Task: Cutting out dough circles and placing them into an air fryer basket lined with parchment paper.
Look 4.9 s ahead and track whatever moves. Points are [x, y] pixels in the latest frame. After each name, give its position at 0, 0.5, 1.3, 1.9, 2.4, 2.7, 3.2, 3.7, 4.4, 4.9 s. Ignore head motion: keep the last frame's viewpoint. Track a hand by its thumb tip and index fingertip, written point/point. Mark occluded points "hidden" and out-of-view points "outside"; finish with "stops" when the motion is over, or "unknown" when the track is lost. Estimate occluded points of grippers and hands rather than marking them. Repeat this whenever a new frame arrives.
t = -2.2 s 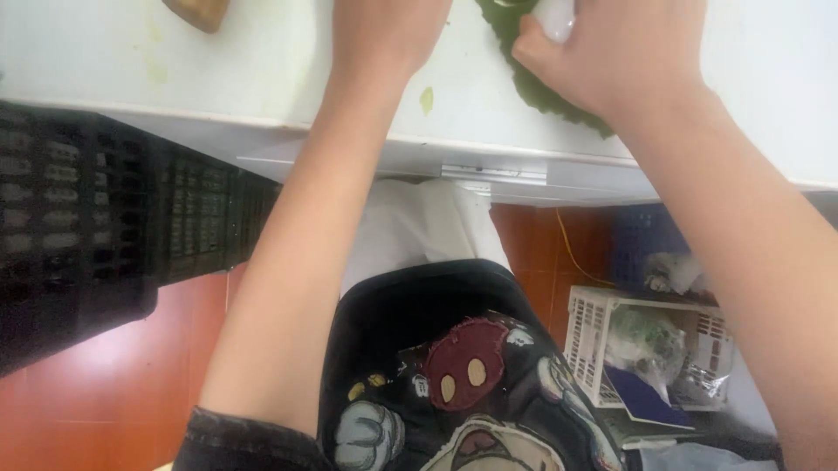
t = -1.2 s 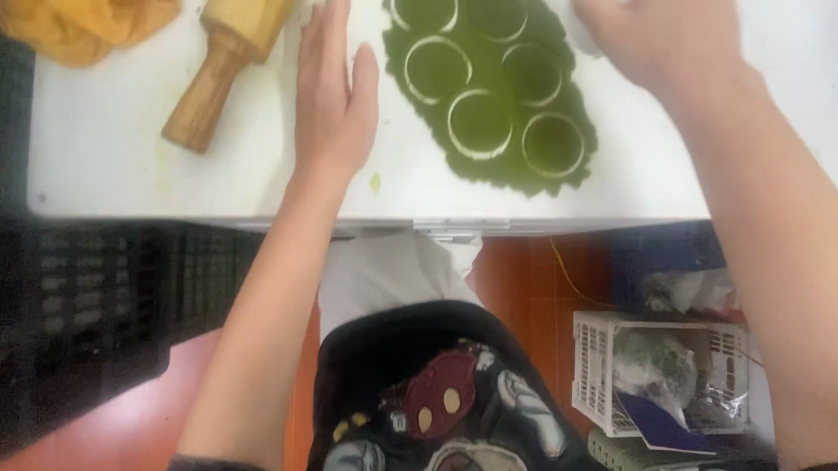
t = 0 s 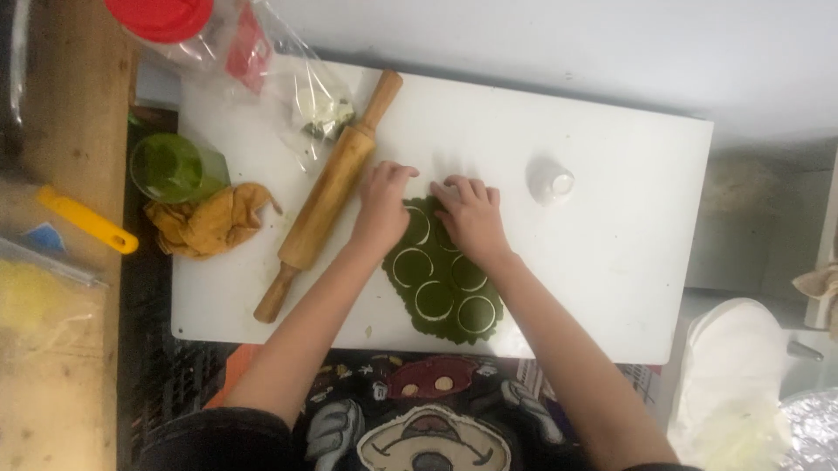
green dough trimmings: [443, 272] [443, 272] [443, 272] [433, 267] [429, 263] [430, 260] [430, 261] [432, 253] stops
left hand: [396, 202]/[413, 175] [375, 195]/[386, 170] [383, 195]/[397, 168] [417, 189]/[424, 187] [409, 194]/[416, 192] [423, 192]/[436, 185] [482, 228]/[498, 220] [414, 210]/[432, 198] [413, 221]/[426, 211] [421, 221]/[428, 214]
right hand: [442, 217]/[433, 187] [437, 197]/[438, 190] [432, 196]/[434, 187] [434, 209]/[429, 199] [430, 209]/[429, 192] [448, 204]/[449, 188] [510, 227]/[497, 204] [470, 224]/[470, 208] [488, 232]/[477, 208] [474, 224]/[480, 207]

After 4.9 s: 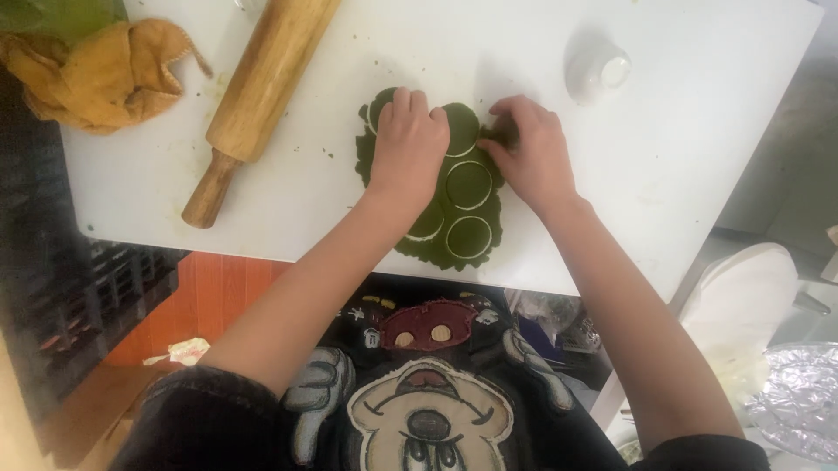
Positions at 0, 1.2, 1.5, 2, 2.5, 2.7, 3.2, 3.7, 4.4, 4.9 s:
green dough trimmings: [441, 181] [441, 179] [451, 181] [553, 234] [568, 212] [608, 208] [587, 205] stops
left hand: [417, 143]/[427, 134] [412, 160]/[422, 153] [441, 168]/[437, 153] [489, 250]/[499, 239] [516, 232]/[547, 197] [436, 219]/[454, 181] [446, 248]/[453, 231] [448, 255]/[448, 245] [450, 285]/[455, 255] [433, 272]/[446, 257]
right hand: [487, 143]/[496, 120] [477, 161]/[485, 147] [491, 160]/[497, 145] [533, 241]/[526, 212] [551, 213]/[552, 214] [587, 201]/[588, 197] [546, 231]/[564, 202] [483, 244]/[479, 234] [534, 234]/[547, 202] [505, 276]/[513, 264]

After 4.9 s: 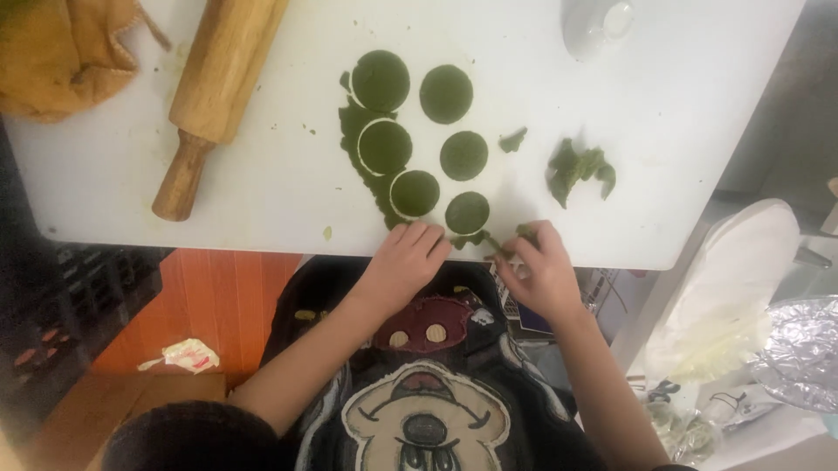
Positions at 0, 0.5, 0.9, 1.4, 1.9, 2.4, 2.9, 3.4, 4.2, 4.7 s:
green dough trimmings: [579, 170] [579, 170] [579, 170] [579, 170] [582, 176] [557, 169] stops
left hand: [426, 257]/[438, 239] [421, 262]/[432, 250] [408, 256]/[410, 244] [343, 226]/[338, 216] [304, 213]/[297, 201] [378, 237]/[367, 196] [377, 198]/[373, 193] [310, 177]/[305, 175] [325, 149]/[325, 137] [335, 168]/[336, 126]
right hand: [501, 255]/[508, 242] [502, 241]/[508, 227] [481, 236]/[497, 227] [472, 241]/[486, 238] [583, 200]/[606, 181] [524, 212]/[545, 179] [514, 223]/[515, 201] [512, 225]/[512, 201] [513, 221]/[508, 206] [519, 219]/[516, 204]

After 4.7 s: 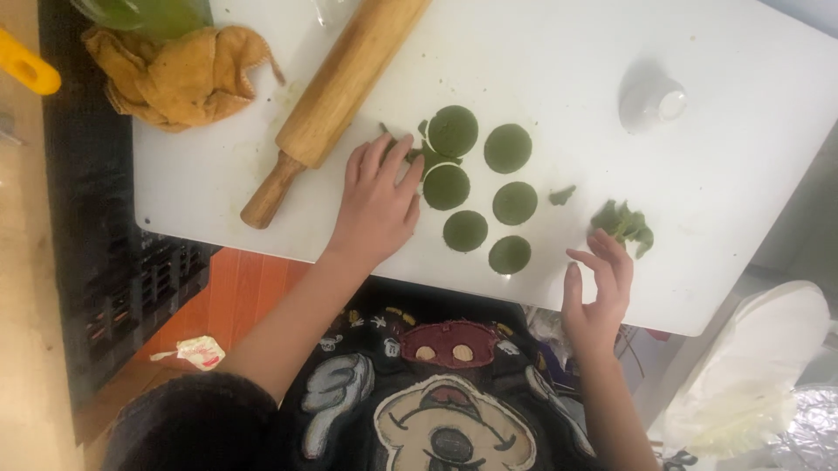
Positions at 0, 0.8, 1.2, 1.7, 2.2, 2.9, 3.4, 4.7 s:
left hand: [411, 193]/[421, 156] [405, 178]/[412, 167] [410, 163]/[412, 146] [418, 184]/[420, 157] [408, 160]/[421, 154] [406, 134]/[413, 121] [400, 154]/[420, 119] [393, 238]/[389, 148]
right hand: [573, 266]/[573, 252] [559, 281]/[557, 274] [564, 283]/[562, 276] [563, 284]/[560, 277] [563, 285]/[559, 279] [562, 286]/[565, 272] [469, 177]/[475, 170] [414, 184]/[414, 167]

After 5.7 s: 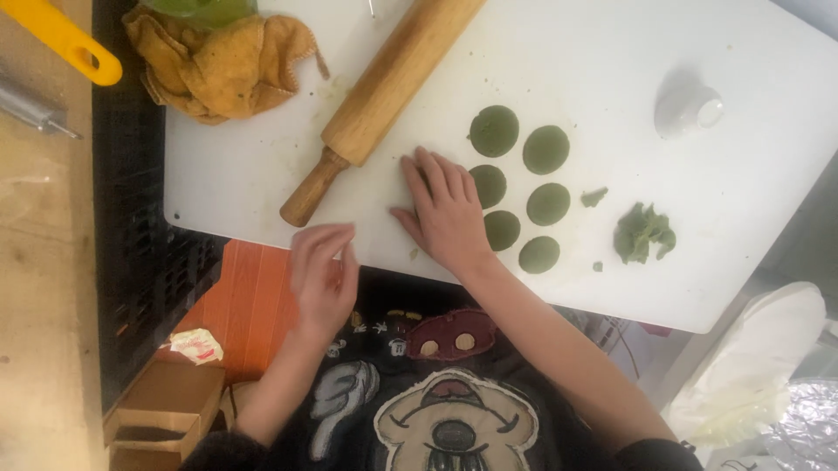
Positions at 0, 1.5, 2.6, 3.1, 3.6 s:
green dough trimmings: [643, 233] [635, 238] [663, 250] [643, 237] [667, 206]
left hand: [361, 249]/[362, 229] [402, 275]/[413, 266] [395, 269]/[411, 254] [301, 292]/[293, 273] outside
right hand: [399, 207]/[412, 166] [585, 260]/[606, 255] [654, 259]/[691, 236] [613, 220]/[630, 224] [649, 199]/[667, 177]

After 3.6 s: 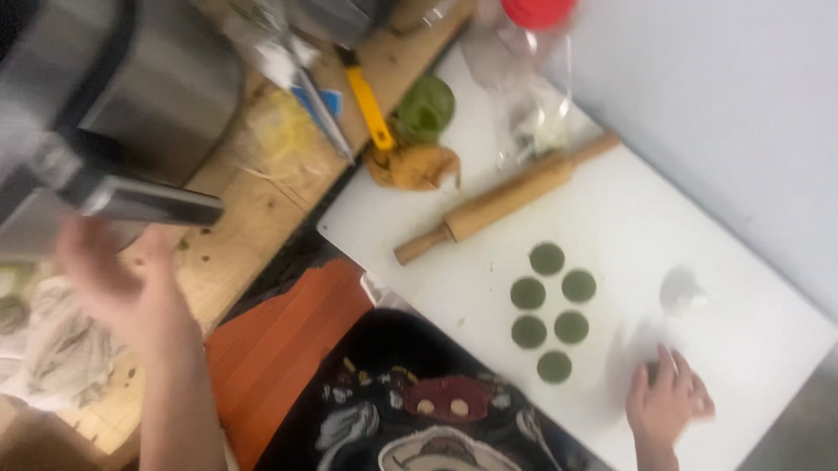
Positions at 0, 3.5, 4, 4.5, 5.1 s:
green dough trimmings: [655, 372] [606, 368] stops
black air fryer basket lined with parchment: [85, 150] [378, 355] [401, 347] stops
yellow-handled knife: [354, 72] [354, 72] [354, 72] [323, 72] [445, 280]
right hand: [642, 366]/[659, 355] [433, 405]/[446, 390] [349, 278]/[354, 275] [337, 119]/[334, 92] [460, 343]/[462, 319]

